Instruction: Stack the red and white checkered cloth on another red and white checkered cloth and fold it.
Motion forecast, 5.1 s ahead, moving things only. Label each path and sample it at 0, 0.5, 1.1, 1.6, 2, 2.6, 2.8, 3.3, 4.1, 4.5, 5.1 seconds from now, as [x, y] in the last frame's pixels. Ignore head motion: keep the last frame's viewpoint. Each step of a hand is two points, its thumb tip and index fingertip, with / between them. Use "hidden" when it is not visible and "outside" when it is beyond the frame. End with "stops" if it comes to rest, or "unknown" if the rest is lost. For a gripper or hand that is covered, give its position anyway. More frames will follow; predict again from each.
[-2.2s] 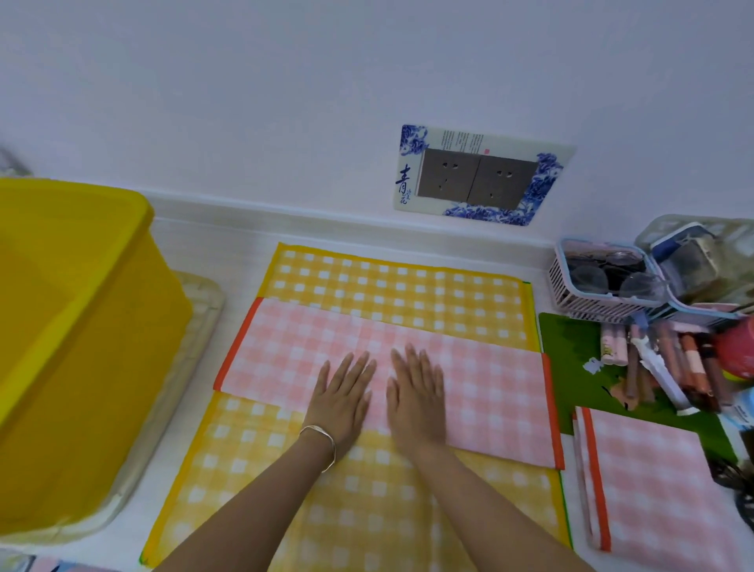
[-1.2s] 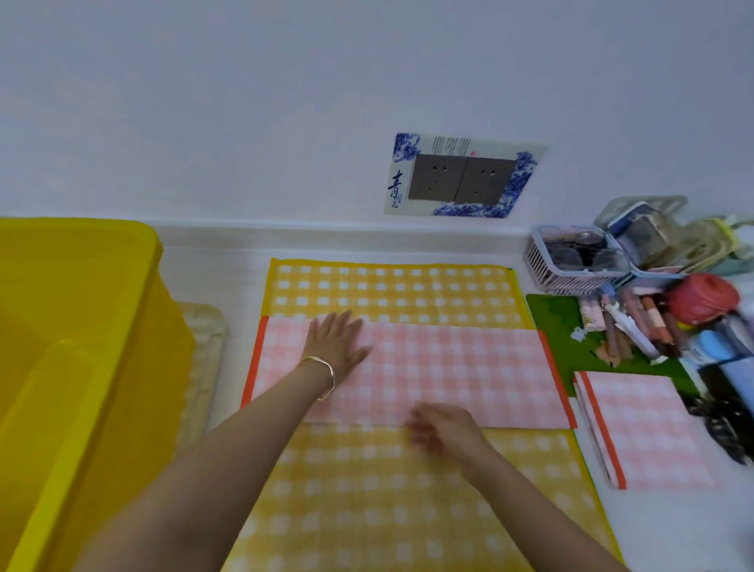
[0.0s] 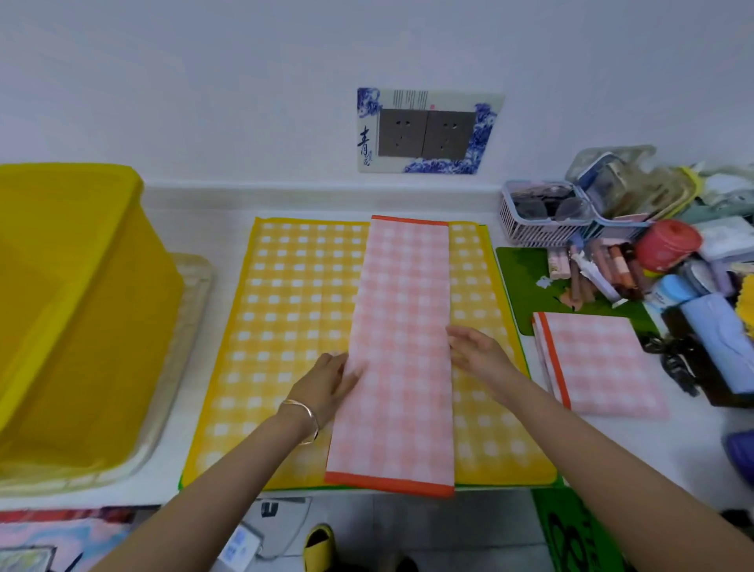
red and white checkered cloth: [403, 342] [402, 340] [413, 352] [419, 317] [412, 311] [411, 309] [412, 308] [412, 308] [412, 306] [407, 359] [411, 374]
left hand: [360, 368]/[356, 358] [321, 396]/[349, 350] [354, 408]/[384, 378] [373, 364]/[354, 379] [370, 355]/[357, 367] [403, 401]/[407, 363] [399, 397]/[402, 366] [383, 397]/[387, 355] [388, 395]/[387, 356] [334, 400]/[398, 378] [364, 427]/[386, 377]
right hand: [449, 337]/[444, 330] [455, 404]/[426, 387] [460, 427]/[438, 395] [457, 366]/[464, 385] [456, 352]/[460, 362] [442, 366]/[446, 336] [419, 400]/[419, 368] [448, 397]/[441, 359] [467, 397]/[440, 364] [454, 444]/[436, 425] [444, 439]/[424, 388]

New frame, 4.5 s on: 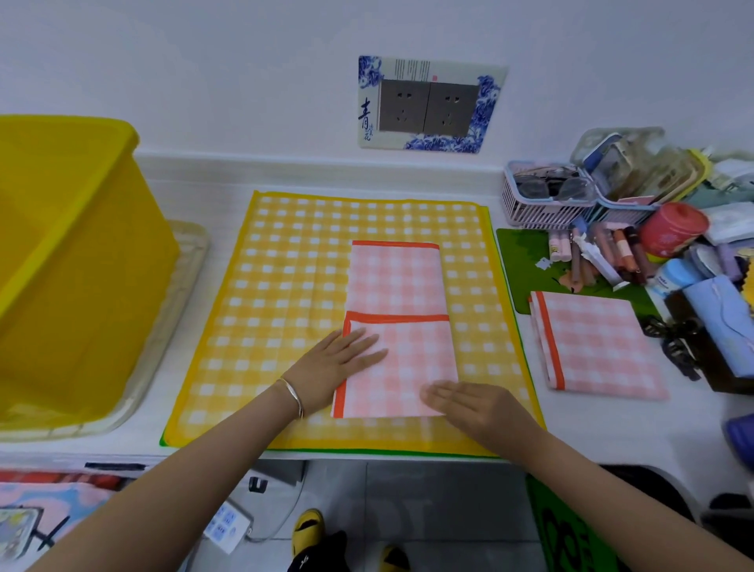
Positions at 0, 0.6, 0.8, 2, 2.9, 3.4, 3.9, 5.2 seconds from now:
red and white checkered cloth: [397, 328] [401, 345] [400, 343] [398, 296] [398, 294] [398, 294] [400, 295] [598, 345]
left hand: [322, 369]/[387, 346] [351, 397]/[376, 347] [354, 392]/[368, 343] [360, 323]/[344, 323] [392, 359]/[390, 322] [363, 375]/[355, 329] [349, 298]/[350, 310] [553, 342]/[543, 343]
right hand: [441, 414]/[423, 394] [433, 411]/[413, 359] [431, 404]/[418, 353] [442, 320]/[452, 321] [438, 358]/[430, 321] [442, 356]/[432, 322] [444, 300]/[457, 298] [649, 347]/[650, 340]

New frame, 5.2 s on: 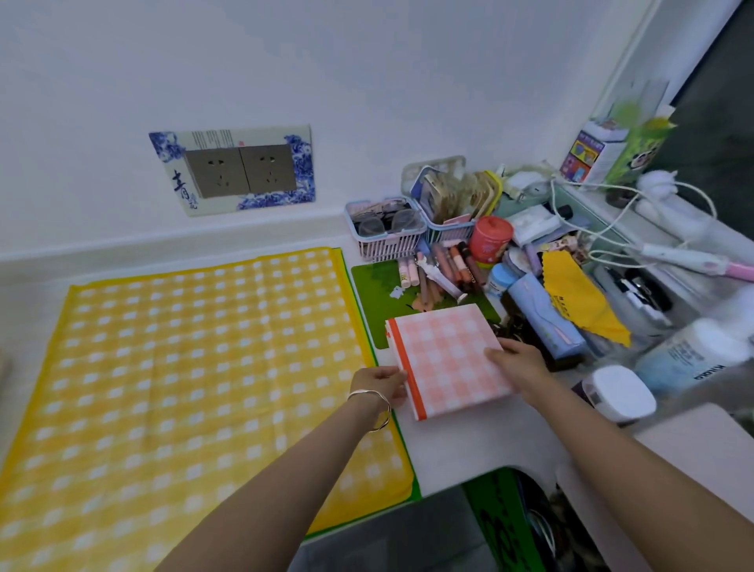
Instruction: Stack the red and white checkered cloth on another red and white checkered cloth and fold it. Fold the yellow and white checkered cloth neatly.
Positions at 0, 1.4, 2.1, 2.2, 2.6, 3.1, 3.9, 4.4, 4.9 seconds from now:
yellow and white checkered cloth: [206, 383] [206, 383] [206, 383] [206, 383] [216, 392] [210, 394] [207, 356] [207, 346] [202, 345]
left hand: [405, 373]/[401, 374] [386, 366]/[386, 368] [208, 554]/[214, 475] [212, 565]/[212, 476] outside/[211, 478] [193, 531]/[191, 528] [159, 390]/[160, 356] [192, 416]/[189, 372] [208, 403]/[204, 386]
right hand: [487, 352]/[490, 343] [474, 340]/[485, 322] [242, 548]/[234, 515] [243, 553]/[233, 521] [242, 554]/[236, 545] [238, 512]/[239, 508] [236, 347]/[242, 345] [231, 368]/[237, 347] [225, 389]/[231, 360]

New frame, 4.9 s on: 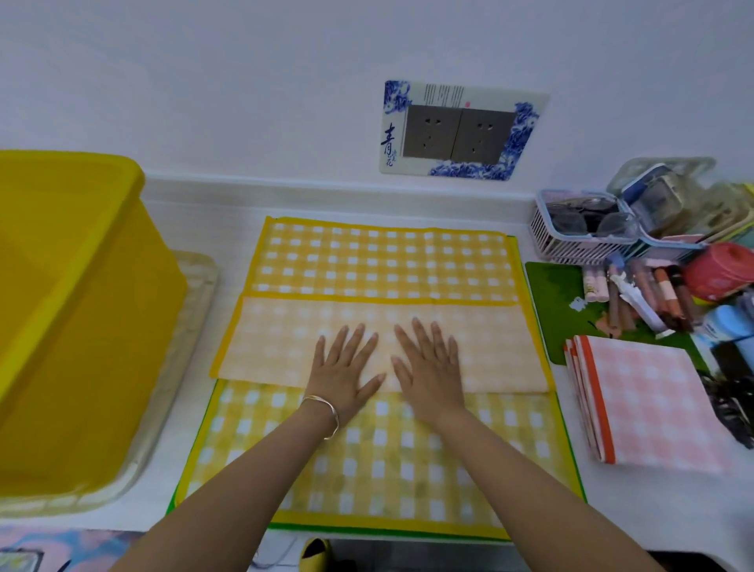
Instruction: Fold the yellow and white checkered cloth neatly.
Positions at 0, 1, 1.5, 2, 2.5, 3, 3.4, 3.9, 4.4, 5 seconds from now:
yellow and white checkered cloth: [385, 307] [385, 307] [385, 307] [384, 311] [393, 378] [397, 382] [406, 387] [397, 355] stops
left hand: [380, 366]/[368, 344] [367, 362]/[366, 342] [295, 364]/[292, 322] [355, 402]/[353, 354] [338, 472]/[375, 419] [359, 416]/[315, 418] [357, 362]/[348, 358] [383, 379]/[383, 341] [386, 366]/[380, 348] [386, 371]/[376, 334]
right hand: [397, 357]/[399, 328] [395, 353]/[391, 323] [385, 361]/[386, 329] [394, 388]/[386, 376] [440, 477]/[414, 433] [435, 427]/[473, 436] [441, 397]/[450, 399] [429, 326]/[434, 308] [418, 325]/[422, 299] [438, 355]/[443, 320]

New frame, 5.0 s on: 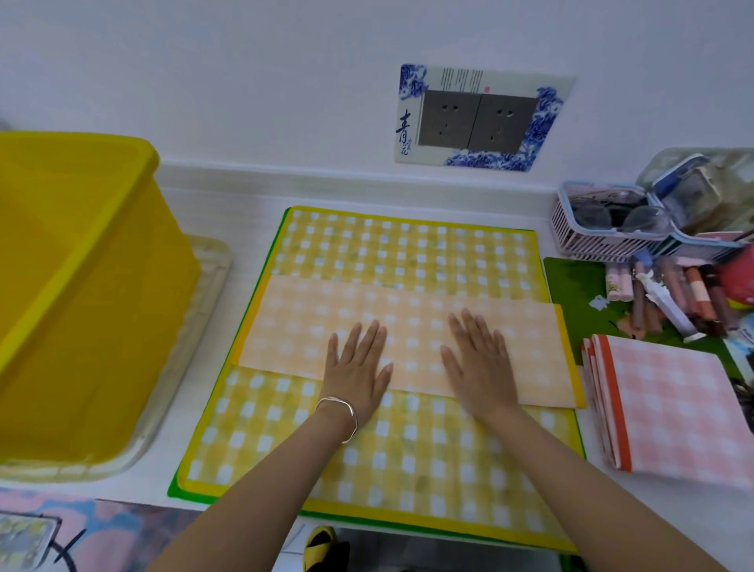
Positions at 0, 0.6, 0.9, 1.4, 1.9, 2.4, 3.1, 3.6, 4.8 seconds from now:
yellow and white checkered cloth: [409, 340] [409, 340] [409, 340] [409, 340] [403, 337] [393, 359] [422, 376] [404, 375] [432, 339]
left hand: [390, 361]/[383, 324] [391, 365]/[387, 325] [384, 359]/[370, 319] [315, 347]/[307, 309] [367, 302]/[364, 281] [342, 316]/[329, 324] [358, 404]/[344, 377] [335, 459]/[370, 395] [375, 390]/[365, 392]
right hand: [446, 348]/[453, 314] [434, 329]/[433, 307] [412, 340]/[411, 313] [411, 338]/[410, 314] [416, 407]/[407, 407] [451, 373]/[445, 365] [484, 388]/[479, 360] [459, 443]/[425, 425] [472, 399]/[479, 422]

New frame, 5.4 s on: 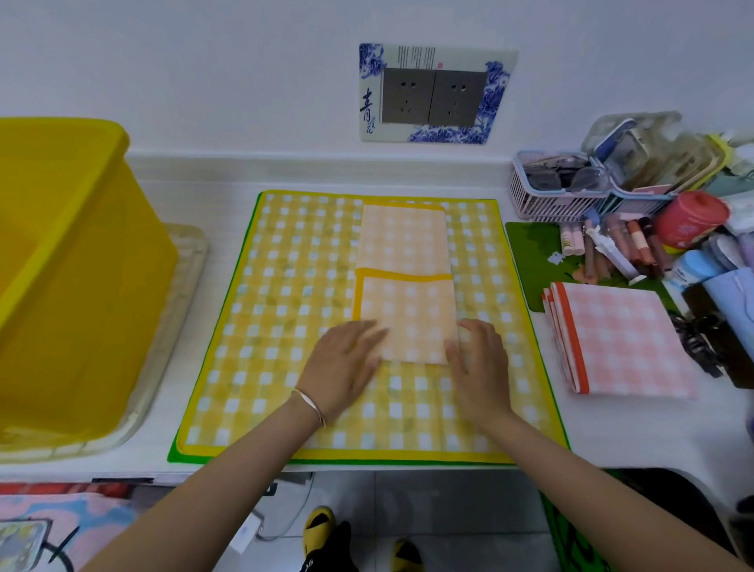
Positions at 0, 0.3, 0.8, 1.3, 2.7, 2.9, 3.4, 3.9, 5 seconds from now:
yellow and white checkered cloth: [405, 289] [405, 286] [405, 286] [404, 284] [408, 342] [415, 312] [407, 311] stops
left hand: [377, 355]/[382, 326] [386, 392]/[391, 357] [356, 386]/[364, 353] [374, 381]/[370, 340] [348, 376]/[366, 362] [366, 353]/[355, 356] [363, 343]/[344, 320] [385, 309]/[384, 281] [344, 294]/[343, 295]
right hand: [448, 339]/[456, 324] [411, 388]/[405, 356] [453, 391]/[438, 357] [467, 382]/[435, 347] [458, 378]/[449, 365] [457, 350]/[461, 361] [453, 332]/[465, 339] [398, 305]/[395, 278] [452, 289]/[460, 284]

